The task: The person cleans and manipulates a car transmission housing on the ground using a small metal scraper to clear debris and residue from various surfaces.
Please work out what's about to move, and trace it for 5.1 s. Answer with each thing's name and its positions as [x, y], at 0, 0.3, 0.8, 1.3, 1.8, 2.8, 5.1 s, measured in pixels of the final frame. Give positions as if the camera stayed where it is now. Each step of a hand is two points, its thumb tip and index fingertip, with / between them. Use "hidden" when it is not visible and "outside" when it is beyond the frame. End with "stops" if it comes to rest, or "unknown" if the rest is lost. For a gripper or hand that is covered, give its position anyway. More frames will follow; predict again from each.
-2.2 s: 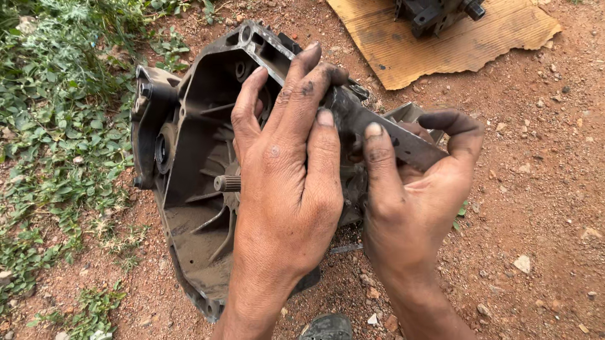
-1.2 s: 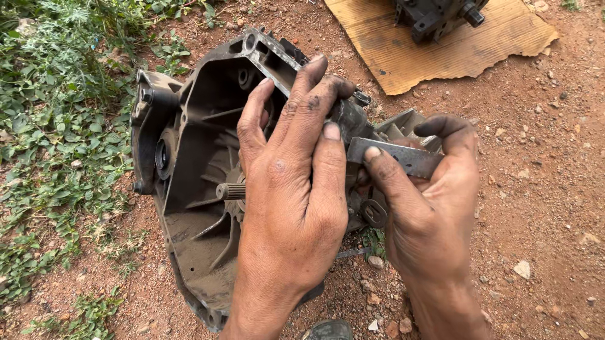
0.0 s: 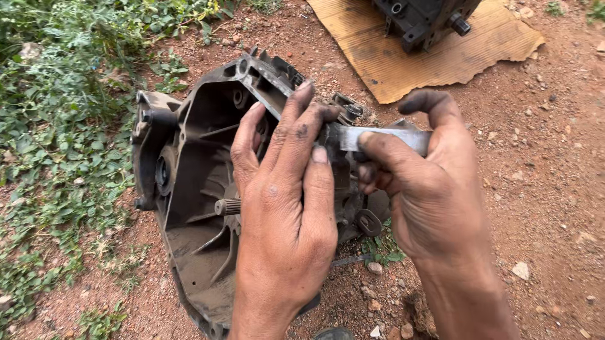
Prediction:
flat metal scraper blade: [388, 140] [380, 131] [375, 137] [471, 197] [369, 196] [354, 192] [383, 192]
car transmission housing: [274, 194] [268, 194] [273, 199] [298, 176] [313, 171] [311, 181] hidden
left hand: [319, 158]/[324, 108] [318, 161]/[324, 113] [316, 159]/[321, 114] [325, 138]/[319, 97] [335, 129]/[320, 82] [327, 131]/[324, 86] unknown
right hand: [376, 133]/[406, 97] [373, 133]/[399, 97] [360, 135]/[396, 90] [445, 198]/[473, 178] [363, 196]/[369, 181] [355, 207]/[360, 190] [381, 196]/[379, 190]

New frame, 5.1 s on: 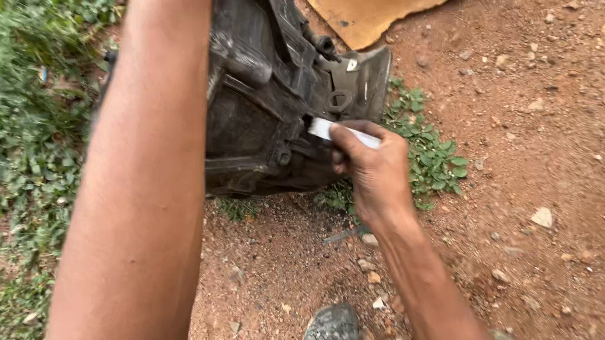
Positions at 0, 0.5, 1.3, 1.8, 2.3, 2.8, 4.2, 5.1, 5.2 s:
flat metal scraper blade: [344, 134] [349, 126] [348, 131] [351, 128] [338, 121] [328, 108] [321, 95] [324, 65] [327, 73]
right hand: [341, 138]/[342, 133] [331, 118]/[332, 117] [331, 123]/[333, 122] [338, 122]/[338, 126] [324, 111]/[325, 119] [318, 107]/[317, 113] [309, 86]/[309, 94] [314, 89]/[314, 72] [312, 87]/[312, 73]

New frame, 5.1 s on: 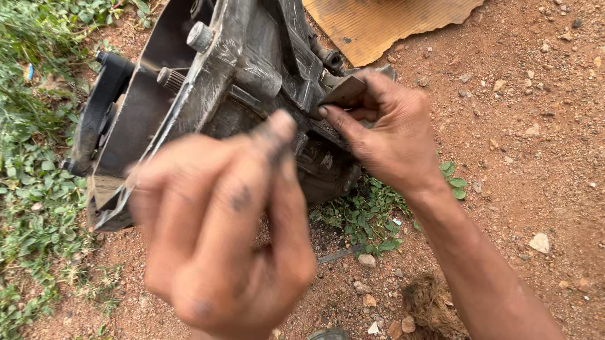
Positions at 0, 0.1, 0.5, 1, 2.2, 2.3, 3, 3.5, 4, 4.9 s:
flat metal scraper blade: [340, 93] [342, 101] [344, 88] [342, 107] [340, 72] [338, 94] [326, 103] [324, 117] [335, 105] [325, 132]
car transmission housing: [241, 109] [241, 109] [246, 106] [241, 106] [227, 104] [228, 106] [200, 126] [191, 130] [199, 130] hidden
left hand: [283, 143]/[272, 118] [263, 92]/[238, 40] [269, 74]/[222, 16] [299, 66]/outside [303, 61]/outside [302, 60]/outside [287, 46]/outside [284, 43]/outside [289, 38]/outside unknown
right hand: [326, 116]/[328, 98] [324, 113]/[326, 99] [324, 115]/[336, 102] [327, 100]/[354, 80] [323, 91]/[351, 72] [321, 97]/[348, 77] [317, 117]/[334, 100] [316, 118]/[352, 93] [310, 121]/[333, 104] [302, 118]/[336, 110]

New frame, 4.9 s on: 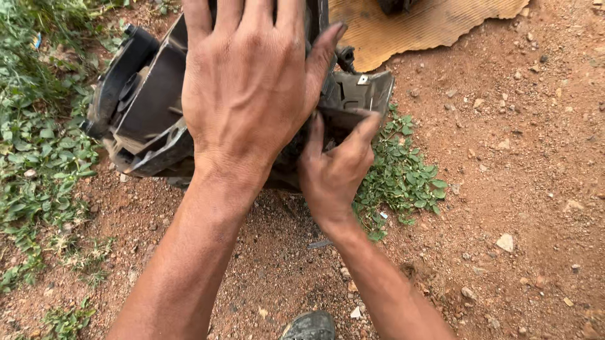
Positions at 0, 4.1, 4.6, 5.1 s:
flat metal scraper blade: [340, 117] [315, 105] [318, 110] [344, 124]
right hand: [322, 103]/[351, 99] [307, 123]/[321, 97] [305, 126]/[312, 112] [341, 133]/[336, 133]

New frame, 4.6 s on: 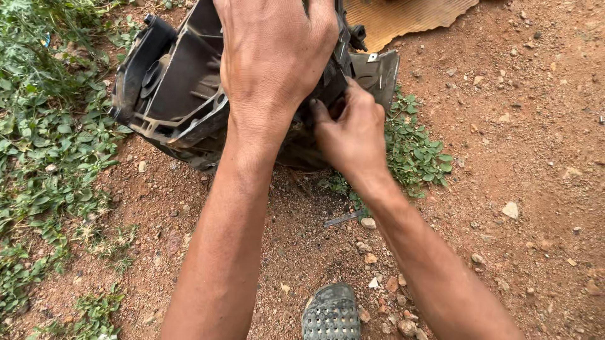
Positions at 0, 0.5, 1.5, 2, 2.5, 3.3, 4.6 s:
flat metal scraper blade: [331, 87] [356, 98] [368, 136] [352, 140] [332, 144] [407, 28] [396, 88]
car transmission housing: [257, 78] [260, 79] [309, 60] [287, 78] [292, 97] [300, 125] [293, 154]
right hand: [319, 102]/[325, 89] [354, 105]/[349, 107] [370, 135]/[359, 138] [353, 140]/[344, 145] [341, 149]/[334, 153] [415, 28]/[410, 40] [409, 91]/[398, 103]

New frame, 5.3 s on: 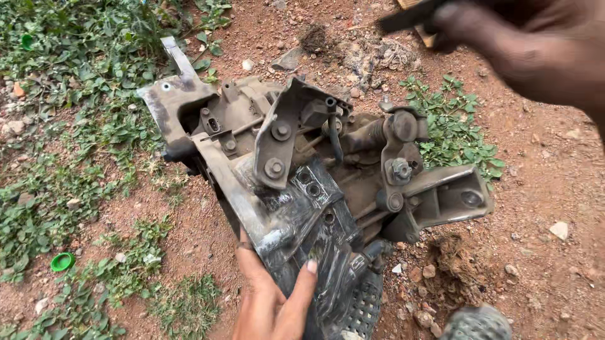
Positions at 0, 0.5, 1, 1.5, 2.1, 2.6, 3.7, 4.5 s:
flat metal scraper blade: [412, 16] [383, 150] [375, 154] [349, 179] [329, 197] [329, 210] [315, 223] [297, 213]
left hand: [307, 270]/[246, 225] [281, 259]/[196, 244] [319, 315]/[223, 271] [254, 265]/[214, 240] [261, 211]/[255, 180] [268, 216]/[257, 187] [270, 202]/[255, 180] [258, 203]/[245, 179]
right hand: [458, 30]/[437, 26] [416, 162]/[394, 150] [380, 156]/[368, 151] [363, 186]/[349, 177] [330, 202]/[336, 188] [328, 212]/[336, 199] [314, 227]/[310, 223] [310, 214]/[289, 211]

